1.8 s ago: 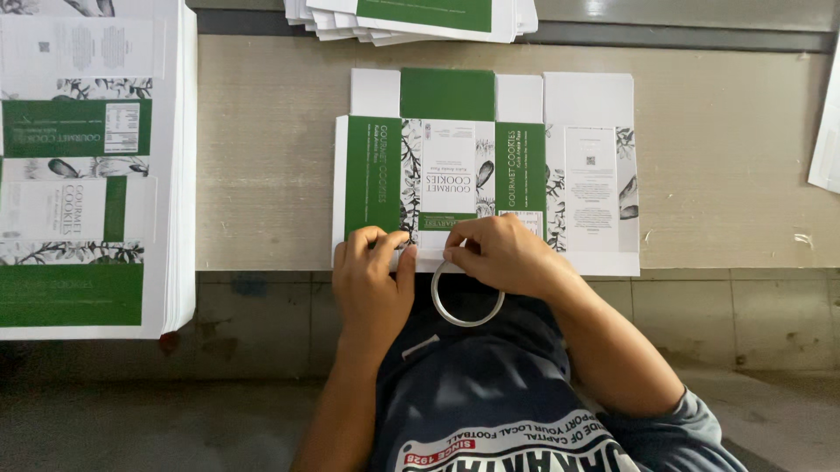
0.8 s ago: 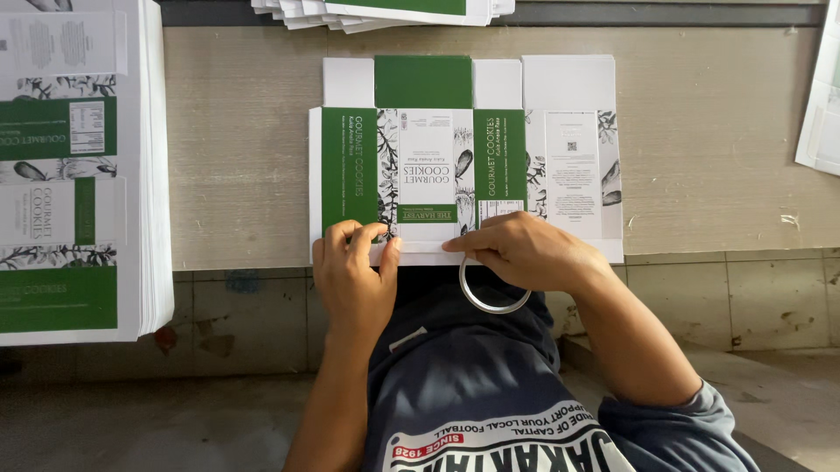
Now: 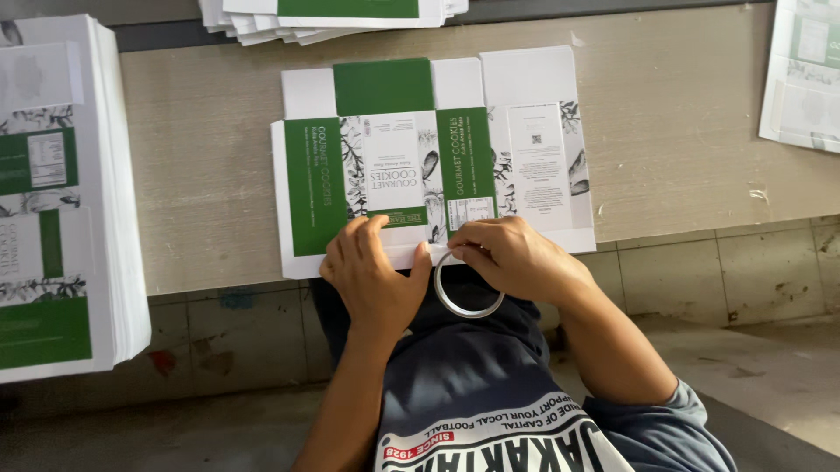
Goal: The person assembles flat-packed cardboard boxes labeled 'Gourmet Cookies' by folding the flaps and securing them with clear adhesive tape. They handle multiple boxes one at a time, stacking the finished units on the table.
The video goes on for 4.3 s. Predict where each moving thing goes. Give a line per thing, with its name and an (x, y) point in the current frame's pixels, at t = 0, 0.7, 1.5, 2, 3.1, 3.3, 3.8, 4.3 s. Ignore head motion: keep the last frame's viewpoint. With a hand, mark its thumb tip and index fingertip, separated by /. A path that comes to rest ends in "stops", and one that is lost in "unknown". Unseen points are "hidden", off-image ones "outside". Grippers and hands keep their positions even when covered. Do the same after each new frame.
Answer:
thin white tape roll: (469, 285) (574, 272) (597, 263) (615, 264) (654, 293) (620, 229) (567, 119) (552, 112)
left hand: (422, 251)/(384, 220) (513, 232)/(513, 213) (525, 232)/(512, 212) (521, 234)/(512, 212) (580, 235)/(568, 190) (567, 212)/(551, 165) (506, 81)/(486, 97) (494, 87)/(492, 86)
right hand: (457, 248)/(453, 253) (561, 236)/(554, 234) (578, 230)/(555, 230) (594, 236)/(569, 234) (631, 256)/(612, 253) (610, 196)/(596, 199) (544, 92)/(536, 88) (533, 90)/(524, 91)

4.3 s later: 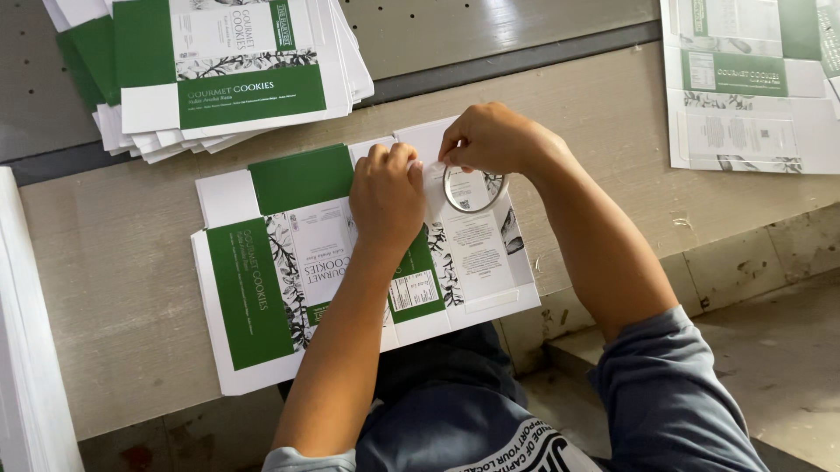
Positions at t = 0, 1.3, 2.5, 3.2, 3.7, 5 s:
thin white tape roll: (474, 182) (519, 177) (535, 235) (294, 314) (259, 328) (235, 255)
left hand: (414, 165)/(412, 164) (428, 168)/(428, 164) (445, 156)/(446, 143) (222, 403)/(209, 399) (229, 399)/(215, 396) (230, 398)/(225, 388)
right hand: (451, 164)/(444, 165) (477, 163)/(494, 157) (516, 201)/(504, 207) (246, 338)/(254, 330) (219, 362)/(229, 359) (208, 280)/(205, 268)

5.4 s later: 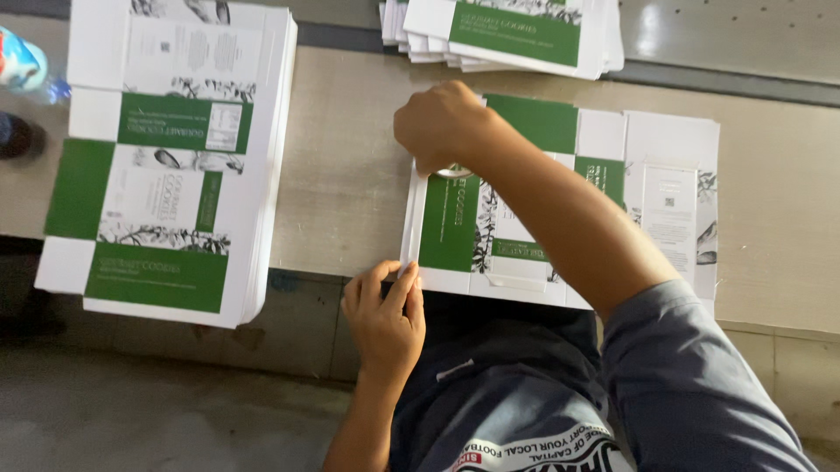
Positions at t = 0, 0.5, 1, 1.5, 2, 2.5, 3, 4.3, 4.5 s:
thin white tape roll: (453, 160) (441, 163) (446, 138) (450, 198) (456, 282) (543, 302) (553, 348) (589, 391) (579, 372)
flat green and white cookie box: (564, 207) (564, 207) (564, 207) (564, 207) (564, 207) (564, 207) (564, 207) (503, 9) (475, 22)
left hand: (414, 276)/(417, 266) (419, 186)/(415, 184) (417, 188)/(418, 170) (416, 189)/(409, 194) (447, 202)/(410, 172) (472, 204)/(418, 160) (389, 186)/(374, 160) (423, 152)/(400, 128) (462, 142)/(452, 132)
right hand: (422, 168)/(436, 154) (419, 164)/(414, 142) (412, 132)/(409, 133) (372, 131)/(371, 148) (451, 241)/(434, 229) (556, 278)/(538, 263) (534, 325)/(532, 270) (541, 348)/(546, 329) (540, 335)/(543, 311)

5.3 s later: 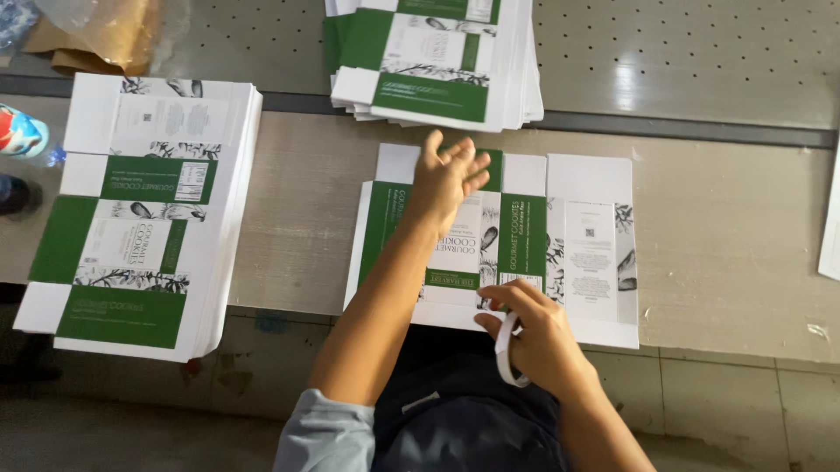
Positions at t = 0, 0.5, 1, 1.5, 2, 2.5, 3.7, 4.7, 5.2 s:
thin white tape roll: (509, 350) (463, 299) (460, 293) (461, 294) (472, 277) (478, 295) (701, 386) (642, 375) (582, 283)
clear plastic bag: (125, 29) (125, 29) outside outside (213, 1) (392, 166) (563, 245) (479, 251) (567, 258)
tape roll in blue wrapper: hidden hidden hidden hidden (149, 12) (294, 82) (366, 191) (362, 169) (485, 185)
left hand: (469, 148)/(434, 133) (303, 127)/(304, 147) (160, 57)/(123, 57) (143, 27)/(124, 22) (317, 117)/(315, 125) (446, 326)/(430, 323) (366, 221)/(388, 221) (350, 169)/(340, 155) (459, 173)/(453, 148)
right hand: (479, 319)/(481, 293) (423, 277)/(424, 259) (422, 267)/(423, 257) (426, 264)/(425, 258) (431, 253)/(427, 226) (463, 205)/(452, 232) (708, 347)/(765, 334) (620, 346)/(609, 299) (562, 237)/(569, 163)

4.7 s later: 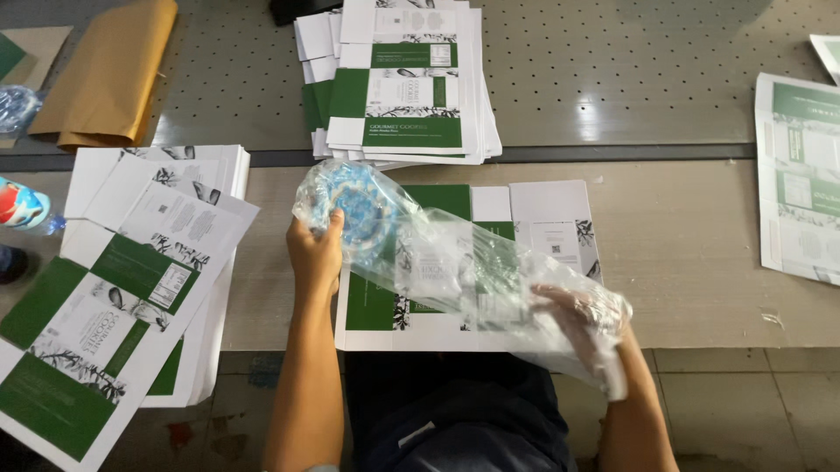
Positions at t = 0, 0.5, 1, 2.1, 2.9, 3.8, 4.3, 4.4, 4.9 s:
thin white tape roll: (610, 367) (550, 292) (598, 247) hidden hidden (637, 242) (667, 278) (680, 246) (711, 354)
clear plastic bag: (453, 269) (521, 267) (588, 239) (664, 146) (659, 151) (669, 194) (643, 164) (658, 150) (668, 147)
tape roll in blue wrapper: (348, 212) (449, 216) (535, 202) (623, 122) (624, 132) (626, 170) (650, 226) (673, 184) (661, 298)
left hand: (337, 213)/(327, 202) (432, 207)/(426, 186) (551, 177)/(526, 163) (629, 199)/(616, 162) (627, 166)/(606, 134) (630, 148)/(626, 133) (602, 98)/(558, 94) (626, 102)/(563, 94) (628, 223)/(638, 218)
right hand: (589, 344)/(572, 302) (526, 252)/(526, 190) (582, 191)/(581, 181) (677, 148)/(664, 135) (627, 189)/(651, 176) (664, 251)/(644, 215) (688, 249)/(684, 233) (701, 233)/(705, 218) (734, 329)/(716, 295)

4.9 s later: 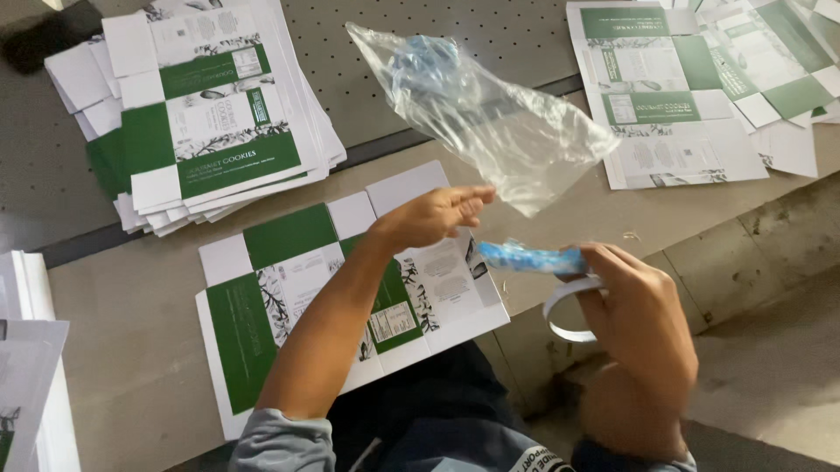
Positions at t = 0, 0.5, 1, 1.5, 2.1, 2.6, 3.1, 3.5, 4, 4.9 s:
thin white tape roll: (576, 309) (526, 277) (395, 396) (400, 436) (391, 430) (352, 414) (354, 409) (352, 405) (379, 398) (393, 395)
clear plastic bag: (483, 118) (496, 166) stops
tape roll in blue wrapper: (532, 258) (502, 201) stops
left hand: (475, 203)/(488, 189) (345, 317)/(345, 278) (388, 410)/(380, 389) (376, 438)/(380, 432) (292, 431)/(291, 414) (271, 406)/(277, 394) (276, 405)/(276, 394) (288, 394)/(280, 391) (286, 394)/(279, 393) (340, 382)/(299, 366)
right hand: (588, 279)/(565, 252) (512, 252)/(510, 222) (397, 396)/(386, 381) (391, 446)/(385, 428) (378, 415)/(370, 410) (321, 383)/(319, 383) (318, 380)/(321, 383) (319, 381)/(317, 379) (352, 378)/(334, 385) (373, 370)/(374, 370)

